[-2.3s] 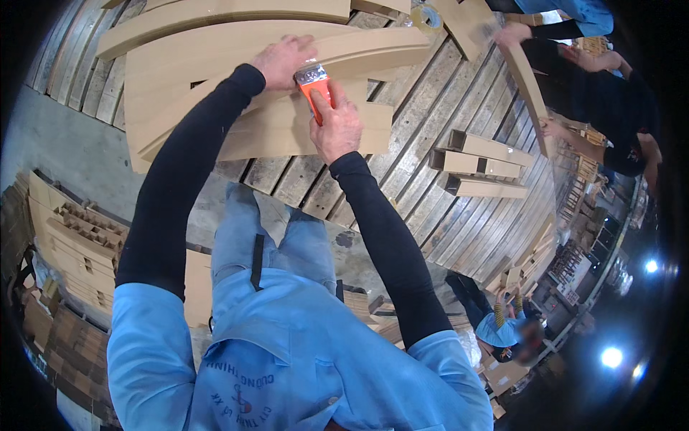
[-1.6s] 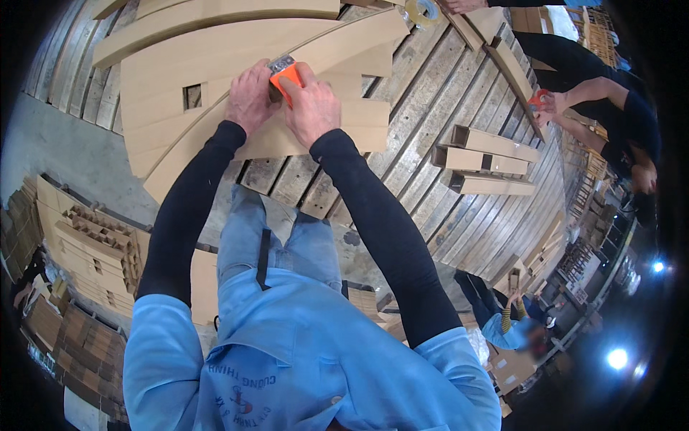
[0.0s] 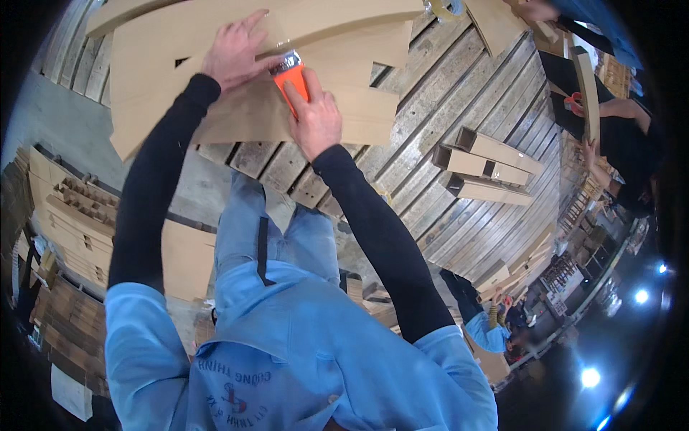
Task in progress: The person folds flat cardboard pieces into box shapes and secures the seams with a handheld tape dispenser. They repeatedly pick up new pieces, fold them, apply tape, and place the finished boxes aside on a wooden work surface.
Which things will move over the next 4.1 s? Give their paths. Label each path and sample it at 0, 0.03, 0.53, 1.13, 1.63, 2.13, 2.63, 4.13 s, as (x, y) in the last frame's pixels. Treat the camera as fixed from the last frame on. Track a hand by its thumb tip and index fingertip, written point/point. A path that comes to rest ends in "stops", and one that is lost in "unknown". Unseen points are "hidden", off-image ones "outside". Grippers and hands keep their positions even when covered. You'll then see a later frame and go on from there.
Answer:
orange handheld tape dispenser: (290, 81) (288, 82) (291, 99) (380, 184) (385, 170) stops
long folded cardboard sleeve: (253, 48) (253, 50) (261, 45) outside outside stops
creased cardboard sleeve blank with square hole: (248, 97) (248, 97) (248, 97) (248, 97) (255, 68) (285, 93) (293, 112) (295, 107)
left hand: (275, 53)/(264, 38) (276, 51)/(264, 36) (276, 58)/(269, 39) outside (119, 99)/(113, 101) (162, 133)/(151, 133) (169, 156)/(165, 159) (281, 167)/(286, 157)
right hand: (297, 111)/(290, 85) (296, 110)/(288, 84) (298, 118)/(301, 99) (374, 190)/(382, 180) (399, 141)/(418, 141) (415, 127)/(425, 131) (322, 190)/(322, 155) (307, 161)/(316, 134)

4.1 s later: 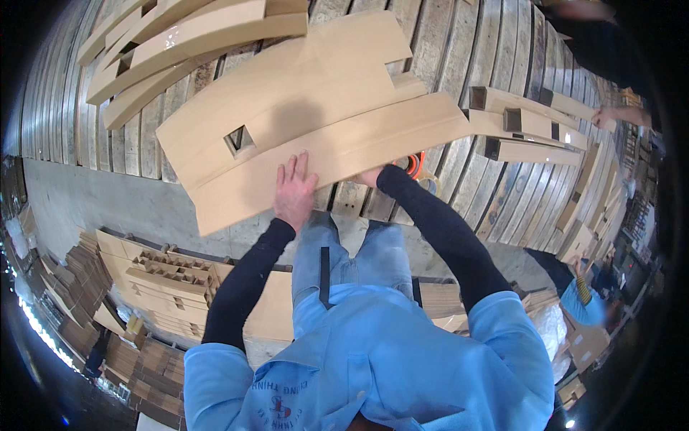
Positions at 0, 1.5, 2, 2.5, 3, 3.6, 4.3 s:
orange handheld tape dispenser: (413, 165) (413, 165) (413, 165) (401, 155) (416, 151) (427, 168) (438, 178)
creased cardboard sleeve blank with square hole: (301, 131) (317, 120) (335, 92) (317, 88) (310, 104) (303, 105) (306, 120)
yellowish clear tape roll: (427, 185) (427, 185) (427, 185) (427, 185) (427, 185) (427, 185) (389, 177)
left hand: (307, 188)/(308, 178) (316, 163)/(309, 152) (317, 137)/(307, 122) (325, 114)/(312, 103) (333, 114)/(322, 106) (327, 109)/(314, 101) (383, 185)/(378, 172)
right hand: (335, 177)/(336, 149) (367, 152)/(383, 135) (372, 124)/(386, 96) (406, 159)/(414, 153) (417, 153)/(411, 146) (426, 173)/(422, 164) (438, 177)/(432, 166)

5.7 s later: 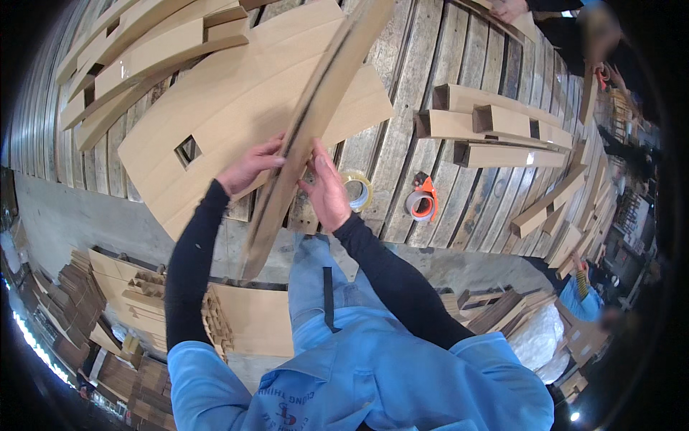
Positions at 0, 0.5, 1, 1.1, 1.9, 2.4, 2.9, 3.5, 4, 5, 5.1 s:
orange handheld tape dispenser: (422, 199) (422, 199) (422, 199) (422, 199) (417, 198) (306, 116) (295, 126) (301, 135) (290, 133) (321, 145) (317, 143)
creased cardboard sleeve blank with square hole: (301, 135) (313, 131) (305, 124) (306, 124) (266, 101) (282, 112) (279, 122) (287, 109) (268, 120) (278, 126) (279, 124)
left hand: (277, 156)/(282, 132) (305, 159)/(289, 123) (309, 154)/(286, 123) (312, 153)/(288, 120) (279, 135)/(265, 119) (294, 132)/(282, 125) (292, 131)/(273, 118) (282, 132)/(271, 104) (282, 137)/(260, 122) (301, 143)/(286, 126) (298, 143)/(286, 127)
right hand: (315, 161)/(318, 147) (312, 147)/(333, 133) (312, 146)/(323, 125) (317, 149)/(321, 132) (419, 203)/(425, 192) (336, 123)/(317, 90) (322, 142)/(297, 126) (326, 154)/(300, 138) (321, 154)/(294, 139) (347, 166)/(320, 150) (343, 164)/(317, 149)

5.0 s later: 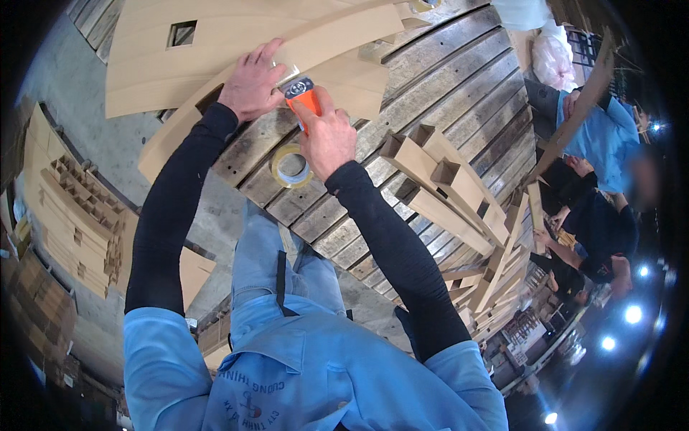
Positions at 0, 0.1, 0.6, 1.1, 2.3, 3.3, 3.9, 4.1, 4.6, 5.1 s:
orange handheld tape dispenser: (303, 99) (301, 94) (296, 94) hidden (346, 238) (292, 223) (343, 271) (346, 296) (338, 348) (314, 357)
creased cardboard sleeve blank with square hole: (269, 67) (272, 66) (266, 67) (268, 61) outside hidden hidden hidden hidden hidden
yellowish clear tape roll: (292, 166) (292, 166) (292, 166) (292, 166) (292, 166) (284, 224) (343, 268) (350, 294) (352, 345) (329, 356)
stack of flat cardboard blanks: (231, 43) (231, 43) (231, 43) (231, 43) (251, 43) (235, 101) (249, 129) (281, 134) (432, 249) (384, 308)
left hand: (281, 91)/(279, 68) (278, 90)/(279, 68) (266, 84)/(285, 64) (277, 80)/(278, 58) (207, 43)/(189, 30) (210, 163)/(201, 133) (222, 196)/(219, 174) (240, 225)/(237, 199) (355, 310)/(366, 293) (384, 334)/(391, 314)
right hand: (309, 134)/(297, 105) (309, 129)/(296, 101) (302, 120)/(290, 98) (284, 107)/(288, 94) (344, 239)/(343, 227) (290, 227)/(296, 220) (340, 274)/(340, 268) (344, 296)/(341, 290) (341, 346)/(340, 342) (315, 361)/(320, 355)

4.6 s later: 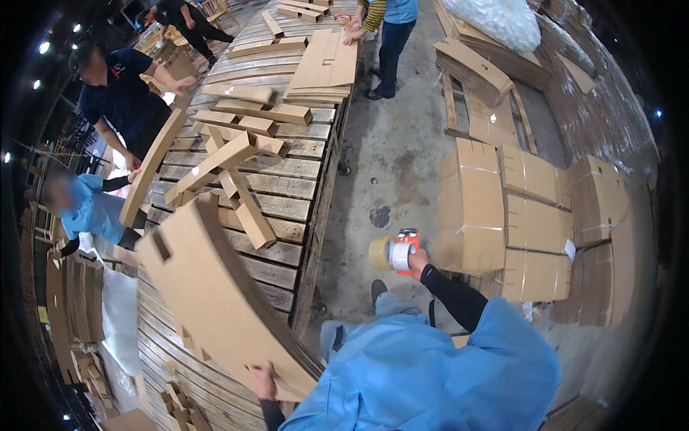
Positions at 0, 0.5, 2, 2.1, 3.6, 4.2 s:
orange handheld tape dispenser: (405, 253) (456, 243) (420, 104) (419, 104) (461, 185) (491, 188)
yellowish clear tape roll: (380, 253) (440, 233) (404, 108) (403, 107) (448, 178) (480, 184)
stack of flat cardboard blanks: (221, 302) (338, 214) (324, 169) (322, 170) (281, 191) (283, 198)
left hand: (269, 361)/(258, 355) (329, 245)/(315, 238) (335, 183)/(315, 191) (333, 185)/(313, 192) (307, 237)/(286, 221) (289, 235)/(280, 222)
right hand: (400, 252)/(401, 249) (462, 239)/(452, 236) (420, 106)/(416, 110) (419, 105)/(415, 109) (455, 189)/(460, 193) (490, 195)/(496, 193)

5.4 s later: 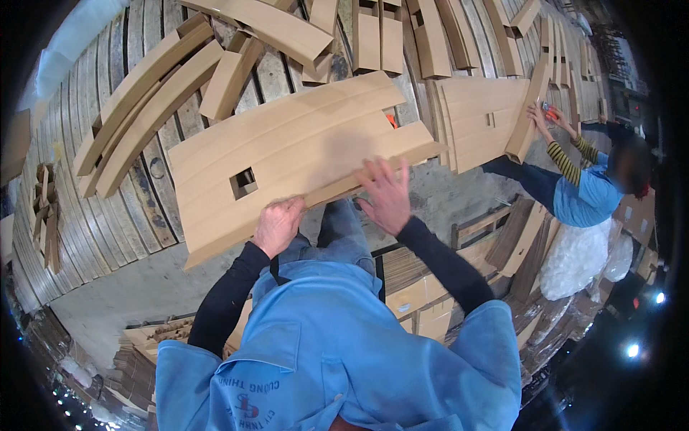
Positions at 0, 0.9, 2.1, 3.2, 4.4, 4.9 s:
orange handheld tape dispenser: (391, 121) (391, 121) (391, 121) (377, 141) (353, 201) (307, 161)
creased cardboard sleeve blank with square hole: (301, 156) (281, 131) (281, 151) (302, 158) (283, 154) (300, 163)
left hand: (301, 215)/(299, 204) (282, 179)/(277, 160) (279, 161)/(273, 166) (299, 184)/(288, 176) (297, 158)/(282, 146) (310, 173)/(300, 161)
right hand: (365, 196)/(364, 172) (314, 152)/(320, 140) (311, 155)/(294, 134) (384, 149)/(389, 138) (366, 201)/(361, 190) (324, 164)/(315, 149)

